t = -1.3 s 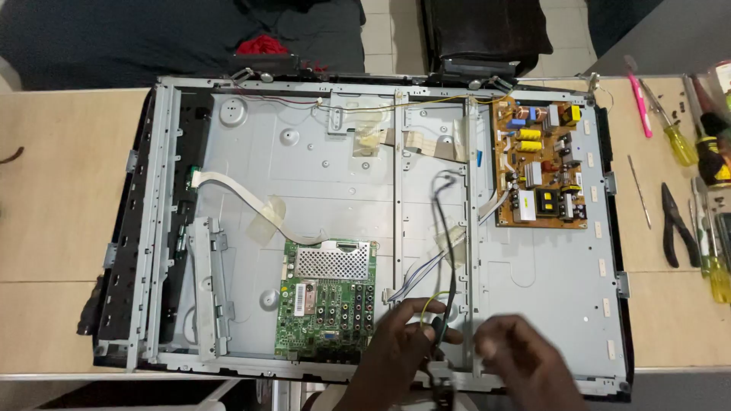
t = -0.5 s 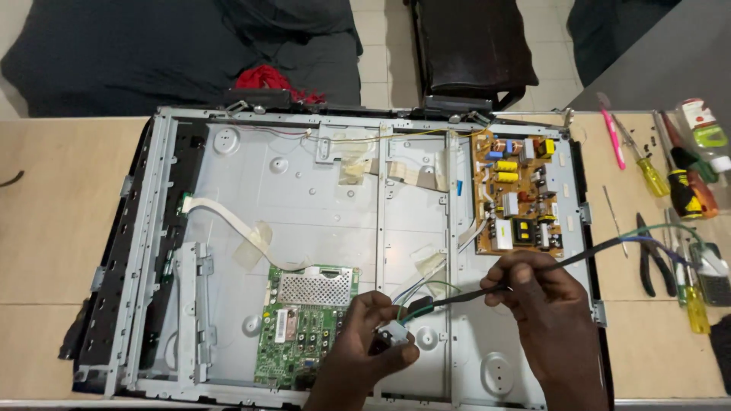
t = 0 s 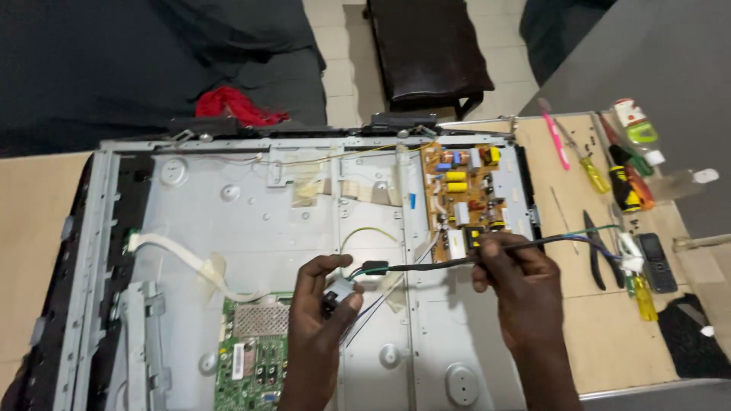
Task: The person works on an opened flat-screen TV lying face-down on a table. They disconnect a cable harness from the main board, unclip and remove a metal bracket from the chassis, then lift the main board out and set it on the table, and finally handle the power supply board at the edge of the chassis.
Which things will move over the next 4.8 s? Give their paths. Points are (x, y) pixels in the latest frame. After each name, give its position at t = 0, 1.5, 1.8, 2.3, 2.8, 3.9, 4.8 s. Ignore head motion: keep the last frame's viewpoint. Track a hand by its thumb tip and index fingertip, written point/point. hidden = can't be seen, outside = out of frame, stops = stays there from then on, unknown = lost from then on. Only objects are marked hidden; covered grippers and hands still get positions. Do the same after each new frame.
black cable harness with power inlet socket: (466, 260) (478, 185) (467, 167) (451, 165) (446, 168) (452, 170) (438, 232)
left hand: (357, 298)/(343, 264) (370, 219)/(377, 211) (352, 197)/(371, 181) (350, 185)/(364, 168) (346, 186)/(360, 169) (346, 180)/(355, 159) (276, 249)/(272, 211)
right hand: (488, 245)/(484, 241) (516, 172)/(514, 164) (495, 153)/(495, 150) (475, 157)/(476, 153) (470, 160)/(471, 158) (499, 155)/(493, 157) (524, 239)/(531, 215)

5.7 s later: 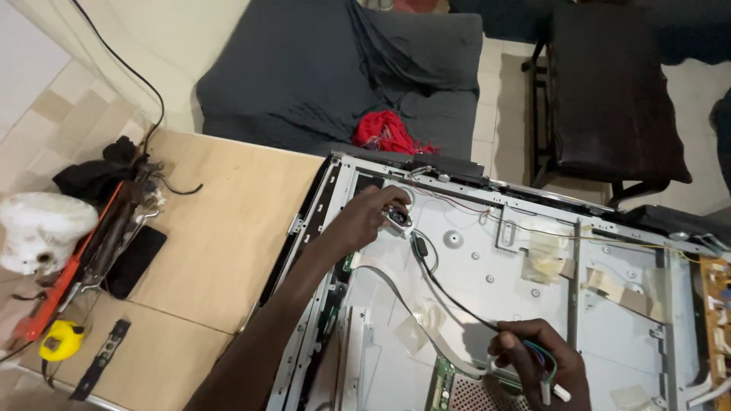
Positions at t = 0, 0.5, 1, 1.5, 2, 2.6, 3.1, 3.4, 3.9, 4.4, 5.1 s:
black cable harness with power inlet socket: (459, 306) (436, 301) (432, 292) (428, 289) (410, 278) (410, 271) (402, 260) (398, 246) (397, 241) (397, 236) (394, 234)
left hand: (367, 220)/(409, 206) (365, 215)/(405, 197) (386, 210)/(401, 175) (388, 217)/(391, 189) (397, 218)/(394, 191) (394, 214)/(387, 192) (393, 214)/(390, 191) (394, 210)/(395, 187) (389, 203)/(386, 181) (386, 197)/(376, 167) (392, 192)/(390, 166)
right hand: (504, 334)/(498, 332) (498, 391)/(499, 308) (400, 229)/(414, 209) (398, 227)/(413, 221) (395, 221)/(406, 229) (398, 217)/(402, 219) (395, 216)/(401, 221) (394, 212)/(399, 217) (397, 209)/(395, 207) (396, 200)/(396, 200) (395, 199)/(395, 192)

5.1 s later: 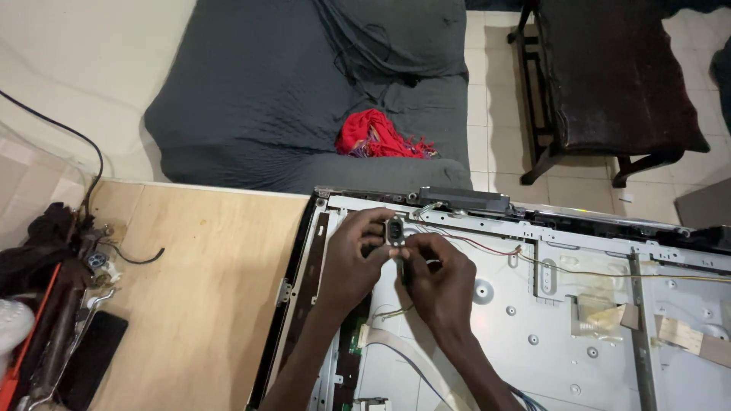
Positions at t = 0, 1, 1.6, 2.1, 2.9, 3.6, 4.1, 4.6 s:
black cable harness with power inlet socket: (411, 299) (443, 307) (450, 322) (417, 321) (402, 337) (441, 335) (442, 341) (445, 344)
left hand: (401, 245)/(394, 210) (398, 218)/(394, 195) (393, 215)/(397, 198) (406, 222)/(395, 196) (396, 231)/(397, 201) (391, 238)/(400, 205) (390, 230)/(399, 204) (395, 231)/(397, 198)
right hand: (406, 251)/(404, 244) (410, 255)/(418, 226) (416, 246)/(413, 230) (395, 267)/(404, 255) (400, 265)/(412, 251) (405, 269)/(404, 268) (412, 274)/(405, 244) (404, 275)/(408, 253)

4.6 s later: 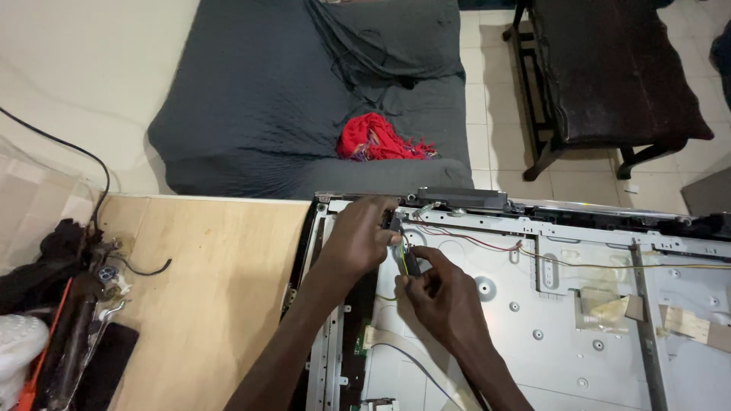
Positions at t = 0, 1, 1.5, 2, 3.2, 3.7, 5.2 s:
black cable harness with power inlet socket: (450, 346) (429, 350) (429, 352) (429, 355) (424, 326) stops
left hand: (396, 235)/(396, 202) (405, 234)/(399, 202) (398, 238)/(403, 203) (398, 240)/(406, 203) (369, 250)/(390, 194) outside outside
right hand: (405, 279)/(409, 257) (408, 279)/(415, 259) (414, 292)/(418, 263) (416, 299)/(420, 273) outside/(670, 373) outside outside

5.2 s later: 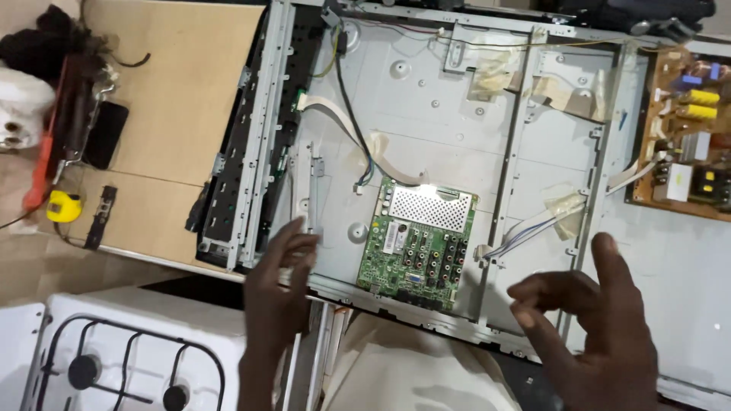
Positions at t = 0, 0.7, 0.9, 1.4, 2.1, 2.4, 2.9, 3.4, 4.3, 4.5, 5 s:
long metal bracket with port cutouts: (304, 205) (304, 205) (304, 205) (327, 211) (337, 226) (330, 231) (347, 215) (406, 194) (452, 170) stops
left hand: (307, 256)/(302, 220) (216, 225)/(235, 225) (197, 225)/(219, 218) (175, 218)/(196, 213) (289, 231)/(302, 219) (288, 224)/(307, 209) (306, 213)/(325, 201) (377, 182)/(385, 162) (388, 118)/(401, 134) (383, 121)/(401, 128) (382, 137)/(396, 118)
right hand: (521, 318)/(605, 231) (354, 276)/(364, 250) (296, 262)/(311, 233) (290, 237)/(304, 236) (295, 256)/(302, 254) (299, 264)/(298, 236) (342, 263)/(355, 223) (449, 220)/(457, 182) (503, 197)/(503, 179) (505, 189)/(509, 163) (504, 187)/(526, 149)

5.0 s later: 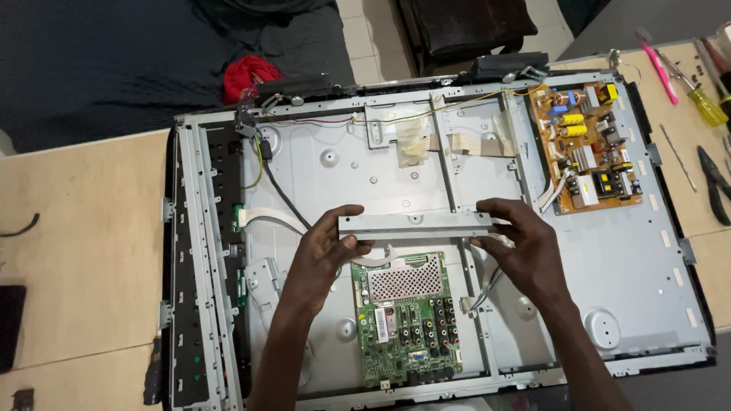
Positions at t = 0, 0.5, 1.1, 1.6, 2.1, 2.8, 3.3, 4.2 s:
long metal bracket with port cutouts: (416, 226) (411, 221) (404, 218) (406, 219) (407, 220) (411, 229) (414, 230) (443, 269)
left hand: (354, 237)/(358, 210) (352, 231)/(355, 207) (342, 231)/(341, 209) (341, 228)/(341, 206) (340, 211)/(332, 189) (386, 207)/(372, 162) (391, 206)/(376, 160) (400, 241)/(374, 204)
right hand: (475, 240)/(481, 203) (474, 237)/(483, 209) (467, 227)/(472, 209) (469, 232)/(473, 211) (468, 249)/(479, 223) (449, 292)/(462, 269) (452, 295)/(466, 274) (498, 322)/(512, 301)

